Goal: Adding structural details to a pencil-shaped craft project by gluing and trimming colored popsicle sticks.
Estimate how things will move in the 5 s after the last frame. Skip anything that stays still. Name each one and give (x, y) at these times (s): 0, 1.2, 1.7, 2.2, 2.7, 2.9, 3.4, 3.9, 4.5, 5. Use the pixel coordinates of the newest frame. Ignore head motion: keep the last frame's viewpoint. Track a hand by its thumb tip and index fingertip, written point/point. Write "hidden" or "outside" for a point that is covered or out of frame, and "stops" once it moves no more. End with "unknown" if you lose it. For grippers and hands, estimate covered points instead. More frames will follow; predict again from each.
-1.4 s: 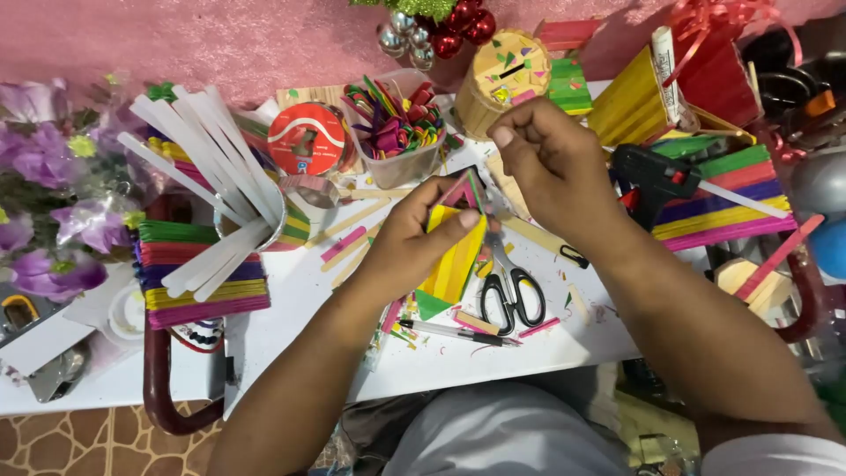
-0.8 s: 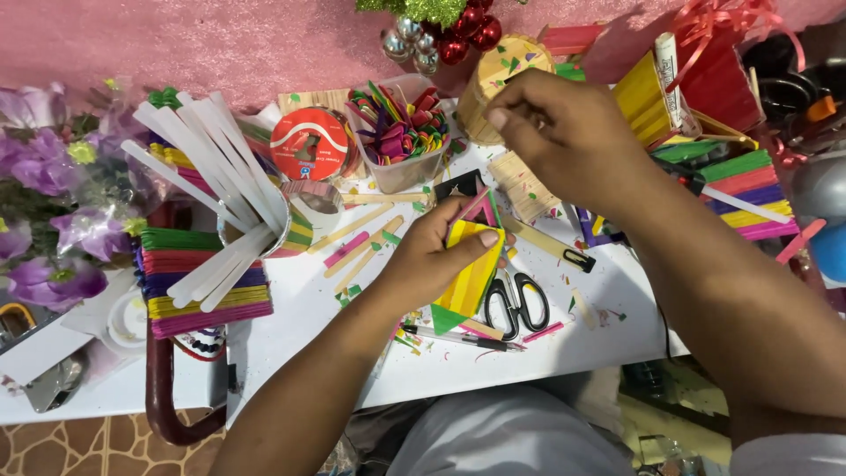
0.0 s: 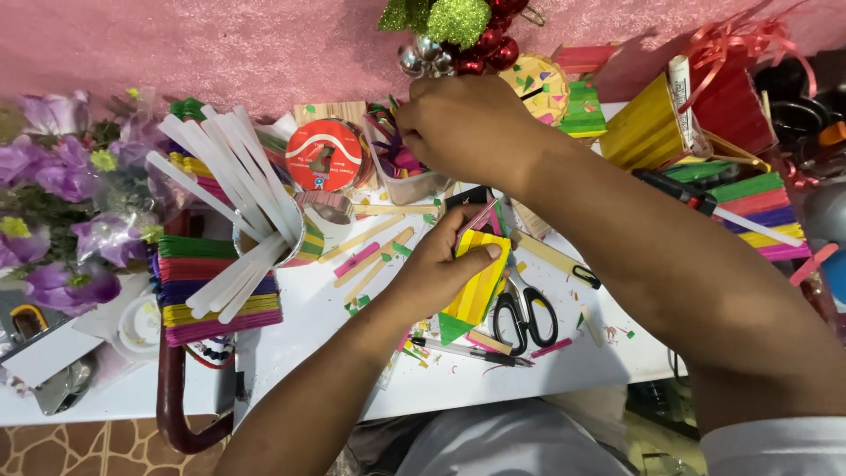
pencil-shaped popsicle stick craft: (477, 272) (478, 270) (474, 267) (474, 267) (473, 269) (471, 270) (482, 285) (482, 291) (490, 301) (496, 307)
red popsicle stick: hidden (479, 212) (477, 217) (479, 220) (472, 225) (473, 230) (489, 235) (484, 241) (493, 240) (493, 259)
left hand: (498, 247)/(497, 216) (492, 239)/(492, 198) (486, 236)/(485, 193) (485, 238)/(486, 192) (472, 221)/(490, 192) (475, 227)/(491, 194) (491, 250)/(498, 186) (486, 246)/(498, 188) (474, 259)/(482, 237) (483, 277)/(500, 251)
right hand: (420, 128)/(425, 143) (553, 221)/(548, 212) (545, 230)/(539, 220) (545, 228)/(541, 219) (537, 239)/(534, 226) (522, 248)/(506, 229) (543, 242)/(520, 233) (541, 247)/(515, 242) (544, 252)/(524, 239) (549, 255)/(527, 245)

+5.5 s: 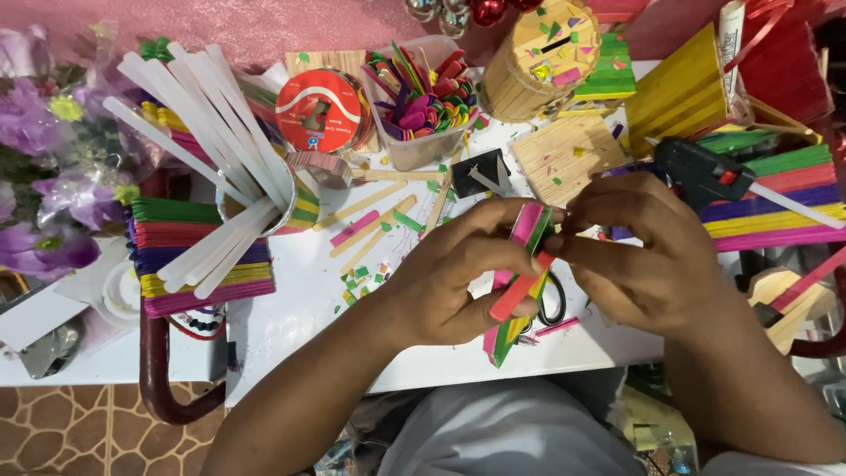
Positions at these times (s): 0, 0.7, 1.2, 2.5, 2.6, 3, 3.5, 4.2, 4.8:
pencil-shaped popsicle stick craft: (517, 280) (515, 292) (514, 286) (527, 271) (527, 270) (528, 268) (527, 281) (530, 291) (528, 293)
red popsicle stick: (522, 284) (515, 254) (524, 264) (539, 298) (540, 296) (539, 294) (523, 273) (514, 245) (510, 243)
left hand: (537, 304)/(534, 262) (518, 284)/(509, 223) (525, 302)/(520, 200) (537, 316)/(539, 216) (538, 315)/(537, 215) (540, 314)/(536, 215) (542, 314)/(528, 203) (525, 281)/(527, 196) (520, 275)/(528, 192)
right hand: (575, 257)/(550, 248) (573, 237)/(543, 234) (575, 240)/(552, 234) (559, 258)/(552, 252) (566, 257)/(553, 251) (566, 257)/(552, 248) (563, 250)/(549, 235) (560, 243)/(551, 219) (577, 237)/(553, 228)

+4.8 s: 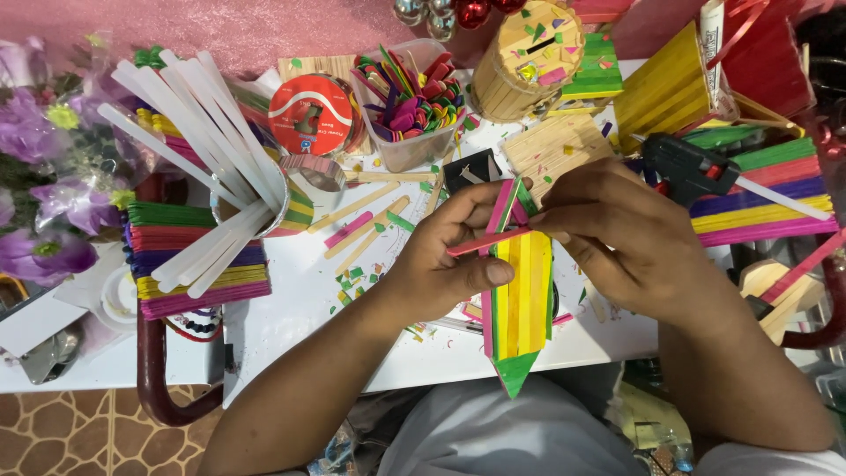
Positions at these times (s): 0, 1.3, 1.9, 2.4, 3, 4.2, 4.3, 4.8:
pencil-shaped popsicle stick craft: (517, 288) (481, 250) (482, 251) (482, 251) (486, 251) (524, 284) (523, 287) (523, 295)
red popsicle stick: (497, 239) (480, 203) (483, 199) (478, 199) (484, 198) (523, 207) stops
left hand: (507, 270)/(516, 189) (493, 197)/(500, 168) (496, 199)/(506, 171) (492, 198)/(504, 174) (495, 210)/(503, 161) (495, 254)/(500, 210) (498, 261)/(503, 216) (493, 266)/(500, 223)
right hand: (561, 231)/(538, 223) (531, 204)/(517, 202) (534, 203)/(520, 201) (531, 205)/(519, 204) (538, 201)/(525, 201) (559, 208)/(547, 208) (557, 212)/(543, 209) (557, 218)/(543, 219)

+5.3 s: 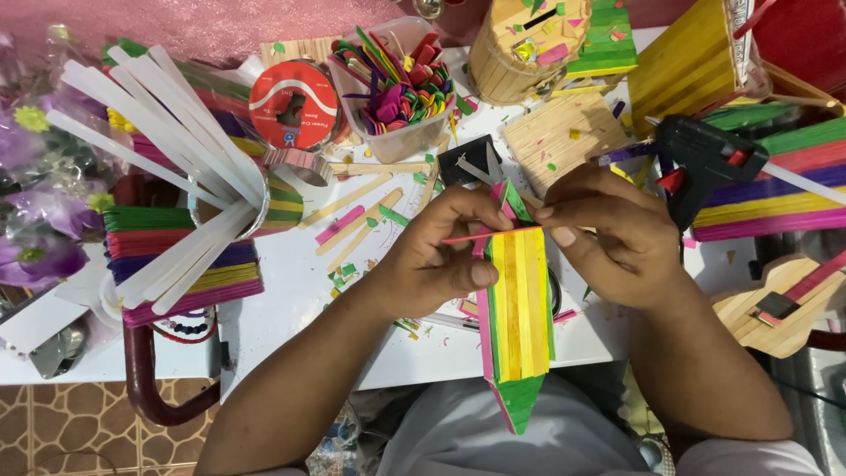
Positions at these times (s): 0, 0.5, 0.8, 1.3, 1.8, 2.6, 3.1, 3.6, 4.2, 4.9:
pencil-shaped popsicle stick craft: (514, 303) (507, 260) (503, 259) (504, 251) (500, 240) (508, 242) (503, 240) stops
red popsicle stick: (496, 234) (568, 128) (526, 190) (556, 282) stops
black hot glue gun: (706, 159) (706, 159) (706, 159) (706, 159) (707, 158) (729, 235) (666, 254) (639, 248) stops
left hand: (491, 275)/(499, 228) (512, 315)/(525, 213) (515, 314)/(518, 216) (520, 293)/(519, 212) (514, 281)/(517, 198) (520, 287)/(519, 195) (518, 286)/(515, 199) stops
right hand: (555, 221)/(542, 218) (596, 169)/(605, 160) (567, 209)/(556, 196) (656, 218)/(668, 229) (659, 202)/(706, 206) (674, 270)/(677, 244) (642, 292)/(616, 274) (622, 283)/(611, 287) (628, 291)/(653, 312) (626, 297)/(686, 321)

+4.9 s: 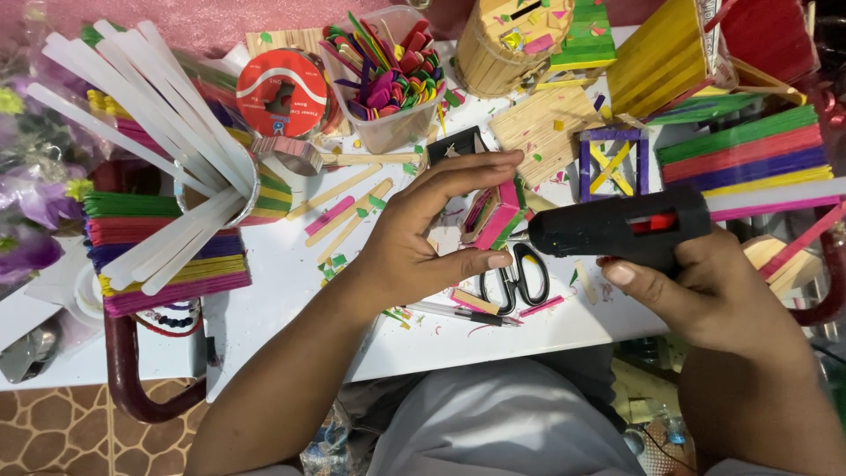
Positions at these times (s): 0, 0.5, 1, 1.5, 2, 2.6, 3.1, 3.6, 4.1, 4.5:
black hot glue gun: (621, 227) (622, 225) (625, 221) (627, 218) (632, 215) (633, 214) (633, 219) (630, 223) (634, 216) (636, 218)
right hand: (612, 278)/(669, 299) (612, 276)/(676, 299) (615, 269)/(672, 296) (616, 266)/(675, 288) (620, 262)/(630, 268) (618, 261)/(703, 277) (624, 268)/(679, 290) (620, 268)/(648, 285) (621, 265)/(677, 291) (624, 267)/(662, 289)

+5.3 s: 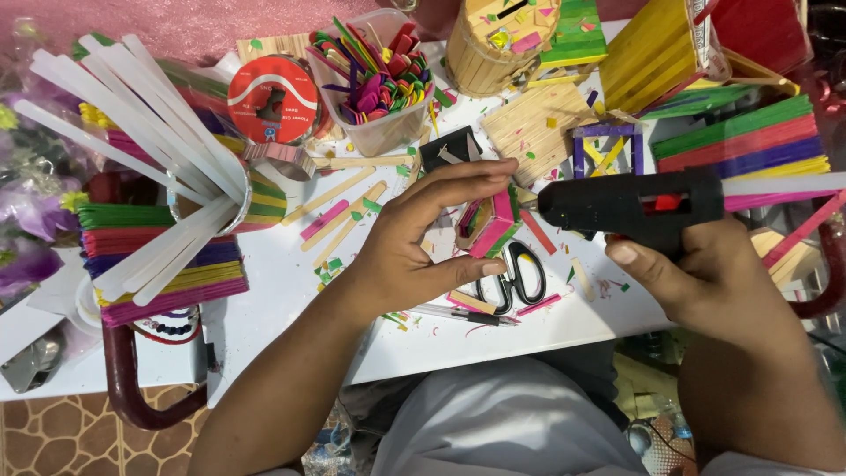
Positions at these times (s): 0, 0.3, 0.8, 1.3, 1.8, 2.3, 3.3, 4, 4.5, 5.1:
black hot glue gun: (632, 208) (630, 207) (629, 219) (633, 212) (628, 219) (635, 214) (637, 214) (635, 232) (616, 250) (622, 244)
right hand: (618, 256)/(697, 278) (616, 253)/(712, 267) (618, 266)/(679, 291) (619, 256)/(683, 284) (615, 262)/(636, 278) (620, 254)/(627, 234) (621, 255)/(627, 237) (621, 278)/(624, 272) (610, 293)/(609, 281) (611, 287)/(640, 301)

